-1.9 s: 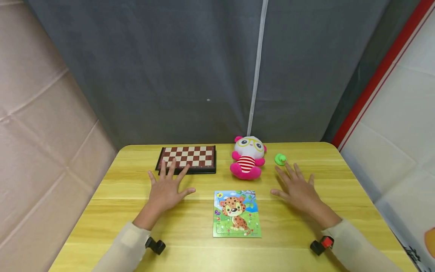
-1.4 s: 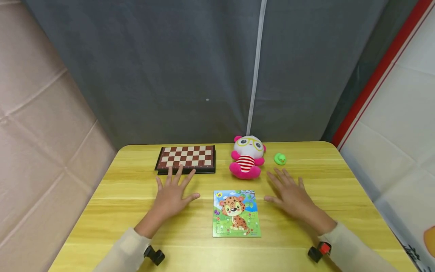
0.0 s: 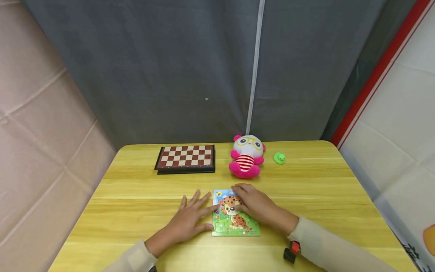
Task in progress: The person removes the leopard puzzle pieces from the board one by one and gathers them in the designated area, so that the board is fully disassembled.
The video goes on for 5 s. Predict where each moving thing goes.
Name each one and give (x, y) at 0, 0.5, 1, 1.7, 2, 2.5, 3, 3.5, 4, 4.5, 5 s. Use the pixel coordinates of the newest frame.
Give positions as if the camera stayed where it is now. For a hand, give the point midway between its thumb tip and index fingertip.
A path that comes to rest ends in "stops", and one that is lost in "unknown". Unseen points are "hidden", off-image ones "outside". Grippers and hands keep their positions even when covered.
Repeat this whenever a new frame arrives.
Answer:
puzzle piece with sun and leopard ear: (222, 198) (222, 198) (221, 197) (220, 198) (221, 197) (222, 197) (223, 196) (225, 194) (230, 194) (241, 194) (254, 193)
right hand: (232, 199) (221, 201) (218, 200) (221, 201) (221, 200) (220, 198) (221, 196) (223, 193) (227, 191) (239, 192) (252, 190)

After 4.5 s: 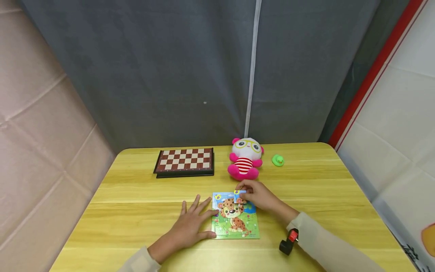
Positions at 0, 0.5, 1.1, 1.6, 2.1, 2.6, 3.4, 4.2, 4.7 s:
puzzle piece with sun and leopard ear: (240, 196) (253, 195) (264, 191) stops
right hand: (238, 194) (250, 193) (263, 188) (265, 186) (265, 185) (265, 186) (265, 186) (262, 190) (252, 195)

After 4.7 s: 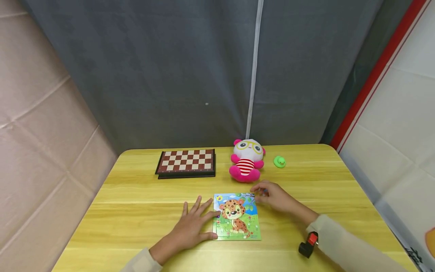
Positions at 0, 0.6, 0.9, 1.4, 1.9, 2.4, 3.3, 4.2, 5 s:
right hand: (253, 197) (240, 201) (233, 203) (227, 206) (227, 207) (227, 206) (230, 203) (230, 202) (231, 196)

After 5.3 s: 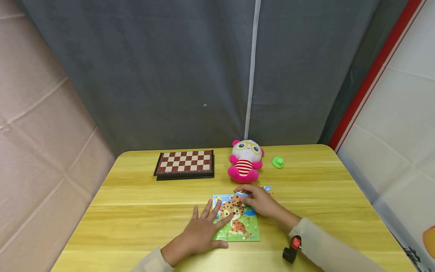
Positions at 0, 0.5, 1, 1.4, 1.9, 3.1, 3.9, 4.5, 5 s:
puzzle piece with leopard forehead: (240, 199) (252, 198) (268, 195) (279, 191) (285, 190) stops
right hand: (236, 196) (251, 196) (268, 192) (278, 187) (283, 186) (283, 188) (283, 188) (284, 186) (278, 187)

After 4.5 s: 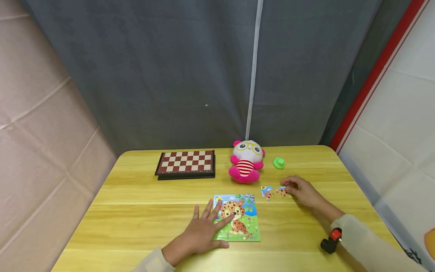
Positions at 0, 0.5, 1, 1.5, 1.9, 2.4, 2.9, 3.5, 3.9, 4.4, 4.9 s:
right hand: (284, 186) (279, 188) (268, 193) (256, 197) (247, 201) (241, 206) (241, 209) stops

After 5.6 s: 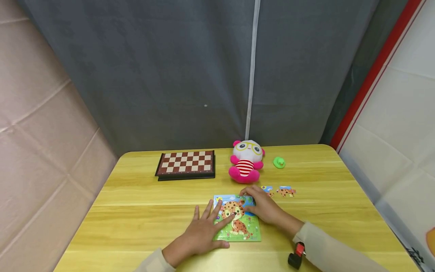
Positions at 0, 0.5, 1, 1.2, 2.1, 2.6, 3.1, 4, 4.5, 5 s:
puzzle piece with green leaves: (248, 202) (248, 201) (251, 201) (253, 202) (281, 194) (296, 192) (304, 191) stops
right hand: (241, 204) (243, 203) (247, 201) (251, 200) (279, 191) (294, 188) (302, 187) stops

